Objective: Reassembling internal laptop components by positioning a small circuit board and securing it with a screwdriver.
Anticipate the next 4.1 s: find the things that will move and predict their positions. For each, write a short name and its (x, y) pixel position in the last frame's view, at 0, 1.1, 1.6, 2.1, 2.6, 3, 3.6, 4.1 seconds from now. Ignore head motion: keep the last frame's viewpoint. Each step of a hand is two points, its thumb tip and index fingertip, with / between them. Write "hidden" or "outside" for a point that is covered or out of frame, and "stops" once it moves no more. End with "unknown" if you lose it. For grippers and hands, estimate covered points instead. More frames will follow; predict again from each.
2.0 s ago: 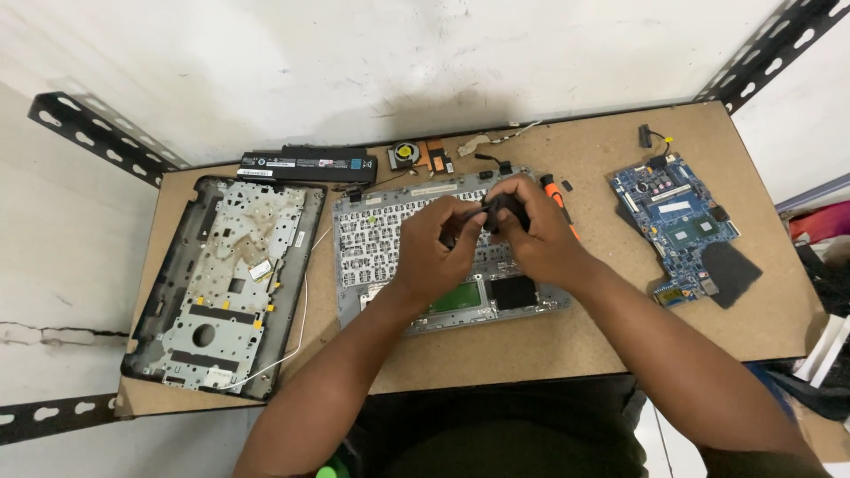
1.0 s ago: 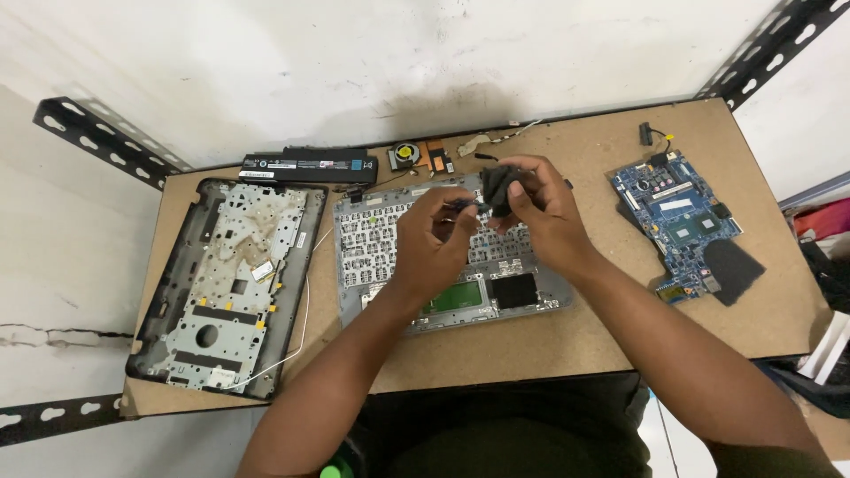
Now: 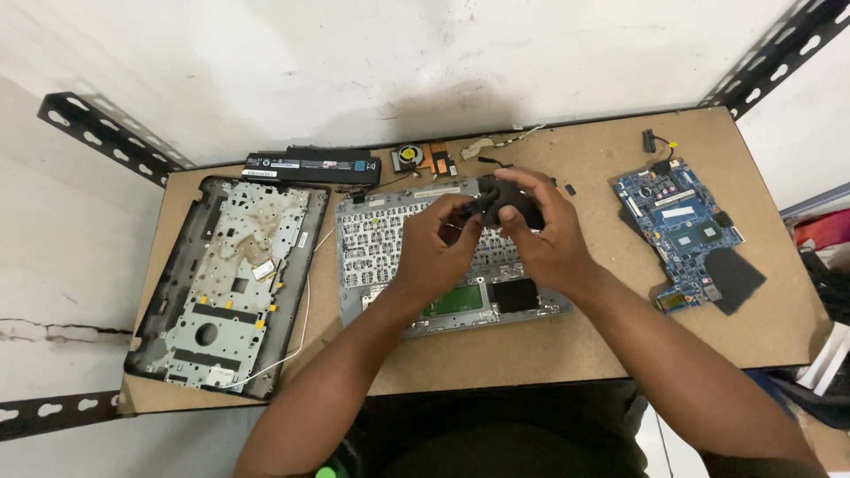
right hand: (506, 208)/(502, 174) (508, 199)/(501, 207) (515, 190)/(508, 183) (500, 209)/(496, 211) (512, 197)/(511, 192) (491, 210)/(492, 210) (500, 200)/(504, 206) (493, 207)/(489, 202)

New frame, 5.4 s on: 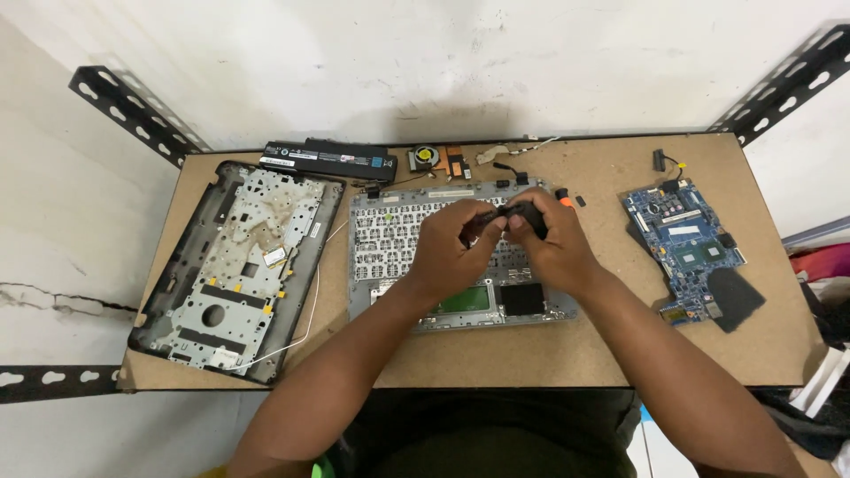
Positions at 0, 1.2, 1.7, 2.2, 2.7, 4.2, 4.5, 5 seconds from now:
small dark circuit board: (487, 216) (491, 229) (489, 218) (485, 220) (484, 214) (513, 237) (516, 237) (498, 231)
black cloth: (527, 218) (532, 230) (529, 219) (526, 218) (549, 200) (587, 210) (608, 190) (581, 193)
orange and black screwdriver: (567, 204) (567, 204) (567, 204) (567, 204) hidden (573, 232) (585, 207) (562, 180)
left hand: (502, 219)/(501, 218) (498, 234)/(509, 216) (495, 221)/(500, 205) (494, 224)/(505, 207) (490, 222)/(496, 204) (510, 246)/(520, 229) (512, 242)/(521, 227) (492, 237)/(502, 225)
right hand: (510, 211)/(501, 214) (511, 224)/(507, 229) (514, 211)/(509, 212) (507, 217)/(505, 206) (530, 197)/(526, 188) (561, 230)/(578, 214) (584, 201)/(578, 182) (565, 177)/(571, 159)

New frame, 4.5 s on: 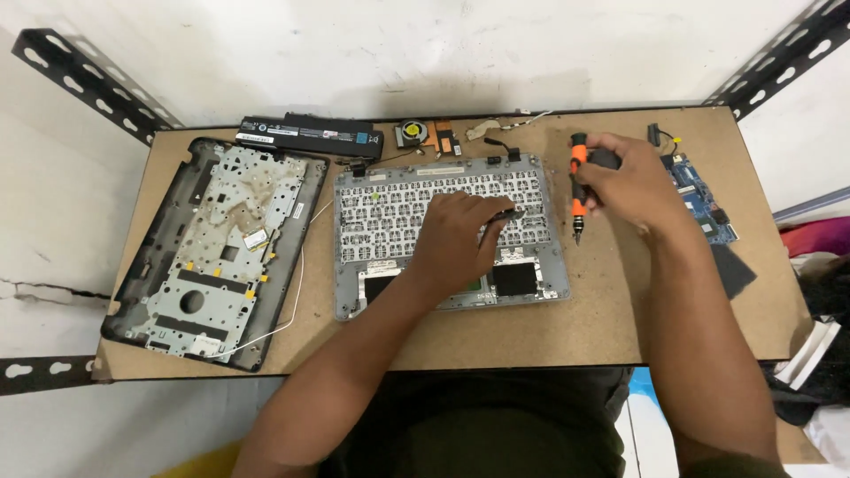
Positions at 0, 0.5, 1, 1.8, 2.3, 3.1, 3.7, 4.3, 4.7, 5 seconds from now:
small dark circuit board: (507, 215) (489, 209) (463, 192) (462, 191) (462, 192) (466, 192) (455, 188) (455, 190) (457, 191) (467, 195)
black cloth: (602, 165) (575, 168) (562, 174) (553, 185) (546, 190) (557, 187) (553, 193) (576, 172) (555, 184) (558, 184)
orange and black screwdriver: (578, 183) (556, 155) (532, 166) (523, 177) (520, 179) (534, 172) (528, 177) (548, 158) (524, 175) (529, 172)
left hand: (503, 221)/(512, 205) (483, 216)/(493, 203) (454, 199)/(462, 185) (453, 198)/(462, 182) (452, 198)/(462, 183) (457, 198)/(469, 185) (445, 190)/(453, 180) (444, 193)/(451, 182) (446, 193)/(454, 184) (455, 197)/(464, 187)
right hand: (577, 176)/(571, 157) (559, 151)/(564, 132) (533, 165)/(548, 147) (522, 175)/(535, 164) (518, 180)/(528, 166) (528, 173)/(544, 161) (524, 178)/(540, 166) (544, 151)/(564, 137) (516, 168)/(531, 156) (521, 169)/(537, 158)

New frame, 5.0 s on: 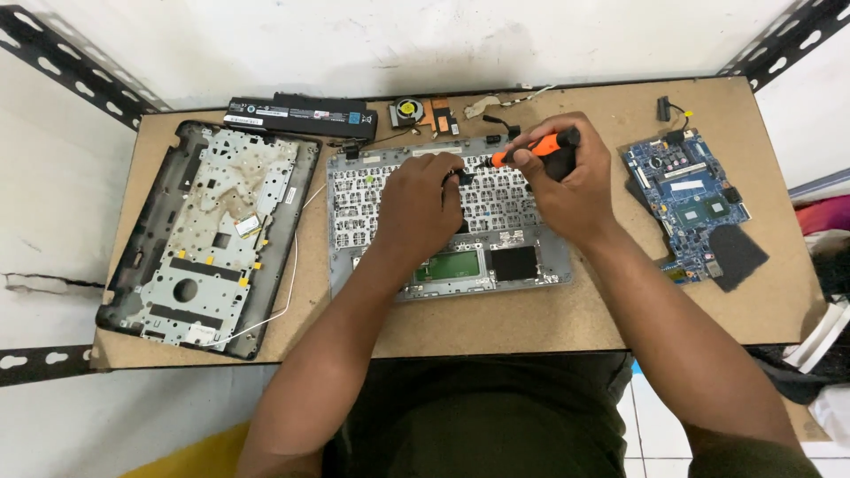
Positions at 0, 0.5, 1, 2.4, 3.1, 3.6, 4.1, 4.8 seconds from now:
black cloth: (559, 163) (547, 169) (551, 167) (554, 164) (585, 151) (557, 166) (561, 165) (568, 162)
orange and black screwdriver: (529, 151) (519, 160) (524, 158) (527, 155) (555, 138) (527, 159) (531, 157) (537, 153)
right hand: (519, 148)/(537, 136) (511, 155)/(526, 145) (517, 150)/(535, 143) (519, 149)/(536, 143) (550, 130)/(568, 124) (514, 149)/(533, 140) (519, 148)/(536, 142) (524, 147)/(546, 138)

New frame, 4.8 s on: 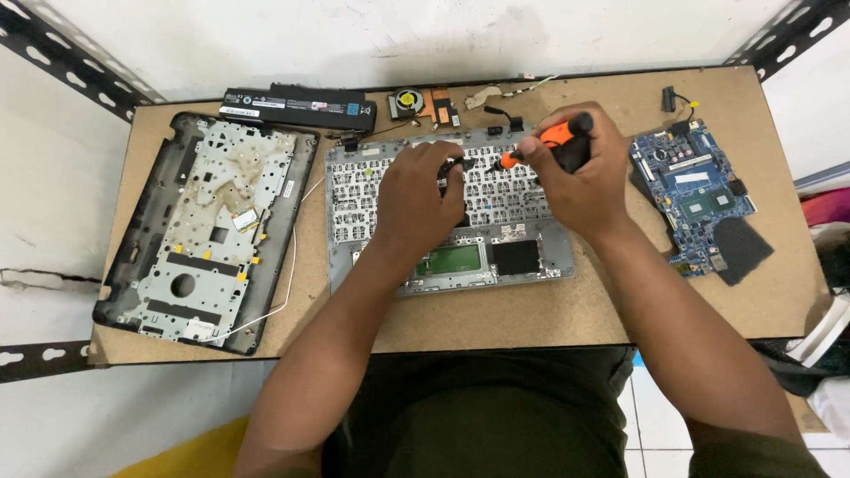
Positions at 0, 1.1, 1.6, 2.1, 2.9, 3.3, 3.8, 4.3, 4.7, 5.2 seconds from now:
black cloth: (572, 154) (559, 160) (562, 159) (564, 159) (579, 150) (566, 158) (561, 162) stops
orange and black screwdriver: (541, 145) (528, 151) (532, 150) (535, 150) (559, 127) (546, 141) (543, 145) (544, 135) (549, 144) (542, 148)
right hand: (527, 138)/(550, 129) (515, 140)/(528, 138) (518, 140)/(533, 137) (519, 140)/(535, 140) (559, 113)/(564, 114) (551, 124)/(545, 126) (541, 129)/(535, 135) (546, 124)/(541, 124) (550, 127)/(543, 133) (544, 132)/(533, 134)

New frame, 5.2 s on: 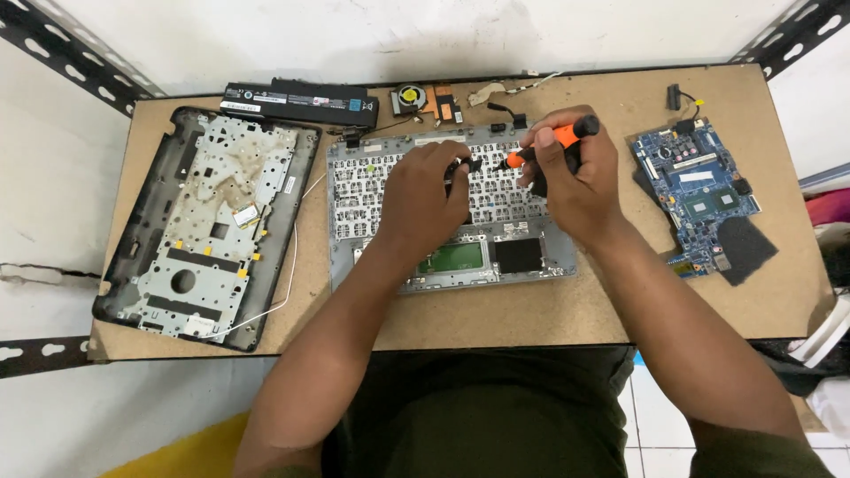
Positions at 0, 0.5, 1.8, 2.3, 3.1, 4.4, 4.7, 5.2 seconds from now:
small dark circuit board: (473, 165) (488, 169) (475, 171) (476, 171) (476, 173) (479, 171) (460, 165) (455, 175)
black cloth: (563, 163) (547, 179) (525, 228) (530, 221) (535, 213) (577, 250) (565, 246) (568, 246)
orange and black screwdriver: (547, 145) (548, 146) (525, 197) (534, 195) (540, 190) (588, 218) (574, 227) (573, 231)
left hand: (460, 167)/(469, 156) (470, 171)/(482, 156) (461, 167)/(482, 156) (460, 168)/(482, 157) (461, 164)/(482, 153) (463, 172)/(483, 163) (444, 171)/(466, 156) (443, 183)/(460, 163)
right hand: (549, 128)/(538, 131) (569, 136)/(550, 136) (493, 190)/(494, 194) (497, 172)/(511, 199) (503, 169)/(517, 200) (558, 222)/(553, 218) (532, 241)/(542, 225) (532, 246)/(536, 244)

